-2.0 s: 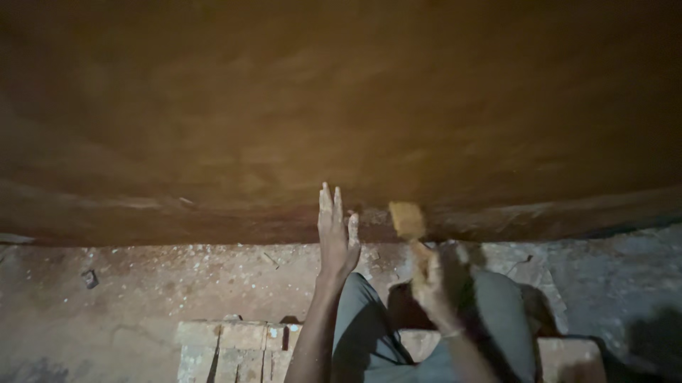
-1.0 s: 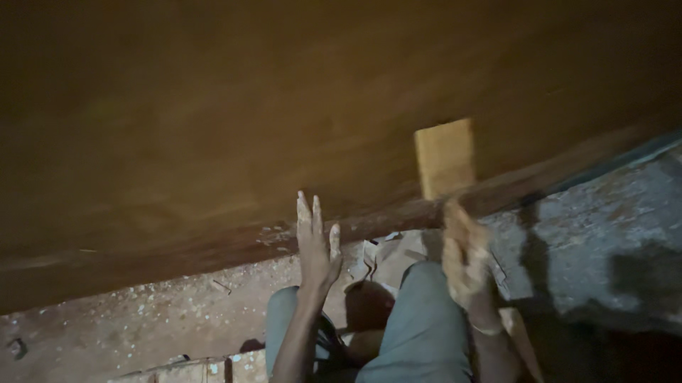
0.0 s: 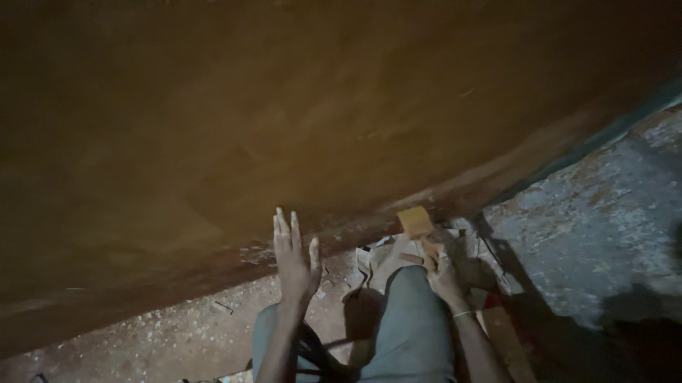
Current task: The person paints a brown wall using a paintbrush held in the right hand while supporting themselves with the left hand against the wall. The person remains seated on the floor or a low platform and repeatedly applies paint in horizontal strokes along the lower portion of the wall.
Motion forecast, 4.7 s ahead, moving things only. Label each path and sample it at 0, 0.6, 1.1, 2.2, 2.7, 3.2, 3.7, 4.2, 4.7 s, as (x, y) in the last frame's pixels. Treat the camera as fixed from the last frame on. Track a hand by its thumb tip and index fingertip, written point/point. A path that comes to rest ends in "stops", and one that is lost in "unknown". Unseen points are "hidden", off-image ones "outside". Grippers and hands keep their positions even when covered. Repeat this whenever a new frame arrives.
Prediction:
wide paintbrush: (420, 231) (440, 175) (364, 202) (291, 203) (290, 214) (312, 251) (249, 208) (272, 244) (271, 222)
left hand: (316, 239)/(293, 211) (309, 234)/(283, 209) (306, 232)/(275, 205) (279, 237)/(243, 211) (271, 241)/(233, 217) (272, 241)/(237, 216) (232, 265)/(197, 231) (226, 268)/(194, 237) (235, 267)/(200, 235)
right hand: (425, 246)/(431, 231) (440, 231)/(446, 210) (384, 244)/(385, 220) (315, 251)/(309, 227) (320, 267)/(314, 232) (319, 272)/(317, 247) (277, 268)/(266, 232) (294, 278)/(283, 244) (297, 271)/(292, 245)

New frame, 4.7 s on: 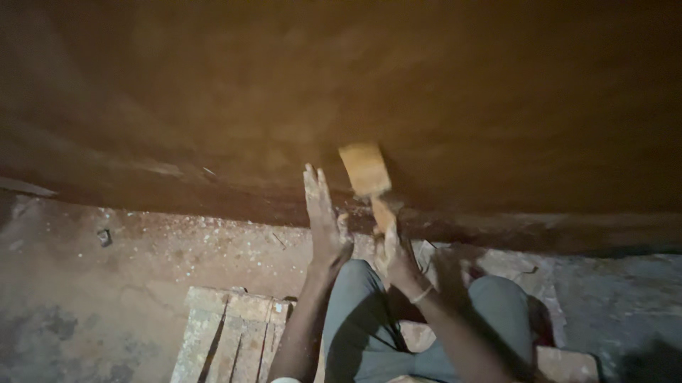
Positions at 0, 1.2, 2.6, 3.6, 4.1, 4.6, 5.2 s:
wide paintbrush: (372, 185) (512, 195) (551, 232) (467, 189) (388, 225) (365, 239) (445, 169)
left hand: (347, 212)/(320, 170) (420, 215)/(398, 175) (467, 223)/(448, 180) (412, 244)/(392, 208) (383, 255)/(361, 231) (384, 262)/(390, 265) (443, 202)/(441, 189)
right hand: (376, 240)/(384, 214) (508, 258)/(524, 222) (545, 261)/(558, 246) (470, 242)/(477, 210) (399, 262)/(399, 234) (489, 185)/(528, 161) (500, 163)/(543, 141)

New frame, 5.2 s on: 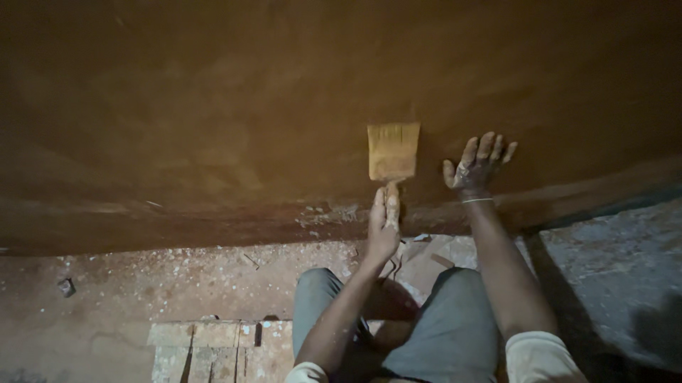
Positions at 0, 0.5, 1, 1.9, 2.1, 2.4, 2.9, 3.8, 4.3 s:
wide paintbrush: (392, 168) (379, 200) (359, 220) (291, 237) (266, 211) (386, 205) (258, 229) (286, 209) (389, 187)
left hand: (394, 200)/(392, 187) (378, 221)/(383, 223) (362, 231)/(366, 234) (313, 257)/(302, 245) (294, 238)/(273, 225) (393, 240)/(379, 217) (281, 247)/(269, 233) (302, 239)/(290, 224) (387, 234)/(378, 206)

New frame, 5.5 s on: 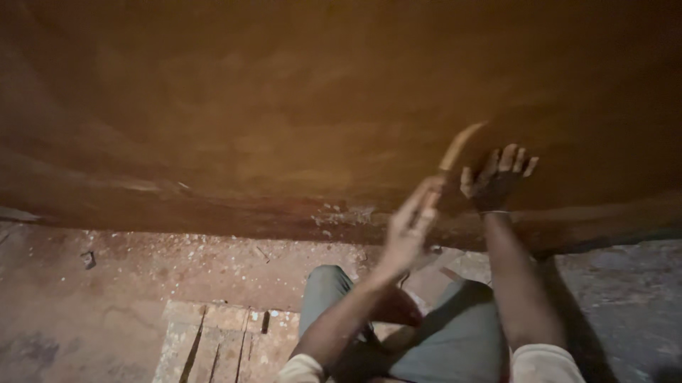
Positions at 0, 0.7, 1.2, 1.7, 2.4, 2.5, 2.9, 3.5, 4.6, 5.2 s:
wide paintbrush: (449, 163) (374, 152) (306, 130) (248, 91) (253, 201) (278, 189) (410, 204) (350, 203) (431, 197) (405, 223)
left hand: (429, 212)/(425, 185) (390, 212)/(372, 176) (306, 186)/(303, 164) (276, 167)/(244, 132) (283, 235)/(271, 217) (302, 226)/(290, 203) (401, 238)/(402, 225) (359, 231)/(355, 219) (421, 240)/(414, 210) (401, 255)/(399, 228)

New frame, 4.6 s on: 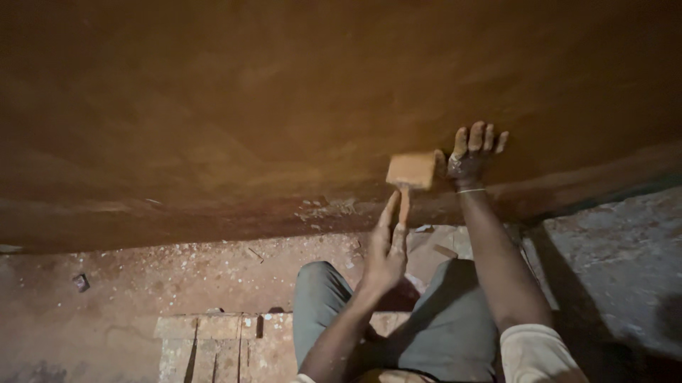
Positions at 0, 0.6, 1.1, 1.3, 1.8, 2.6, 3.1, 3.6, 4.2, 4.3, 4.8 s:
wide paintbrush: (408, 182) (388, 209) (358, 140) (356, 181) (330, 182) (318, 223) (292, 163) (252, 230) (416, 212) (376, 205) (300, 207)
left hand: (402, 228)/(392, 197) (387, 243)/(382, 216) (351, 211)/(338, 177) (355, 225)/(345, 199) (330, 234)/(319, 205) (325, 251)/(317, 236) (303, 210)/(285, 187) (281, 251)/(265, 244) (374, 241)/(385, 231) (350, 240)/(362, 234) (324, 235)/(325, 224)

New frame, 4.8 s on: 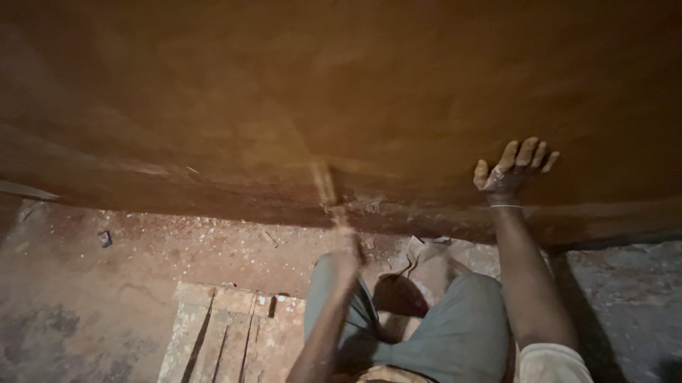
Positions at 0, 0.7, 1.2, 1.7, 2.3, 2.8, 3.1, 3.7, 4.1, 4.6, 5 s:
wide paintbrush: (330, 199) (303, 202) (413, 195) (284, 175) (367, 169) (349, 147) (459, 153) (246, 128) (479, 167) (184, 139) (394, 141)
left hand: (350, 230)/(352, 219) (330, 232)/(329, 222) (404, 231)/(400, 215) (307, 213)/(297, 193) (363, 207)/(359, 190) (367, 199)/(352, 170) (436, 202)/(445, 178) (273, 174)/(250, 148) (429, 212)/(434, 176) (225, 176)/(203, 154) (385, 202)/(376, 161)
right hand: (481, 158)/(516, 137) (477, 158)/(510, 136) (472, 158)/(506, 136) (471, 158)/(505, 136) (471, 157)/(507, 134) (472, 155)/(508, 132) (474, 153)/(515, 127) (469, 154)/(504, 130) (473, 148)/(505, 123) (468, 154)/(503, 131) (468, 151)/(500, 127)

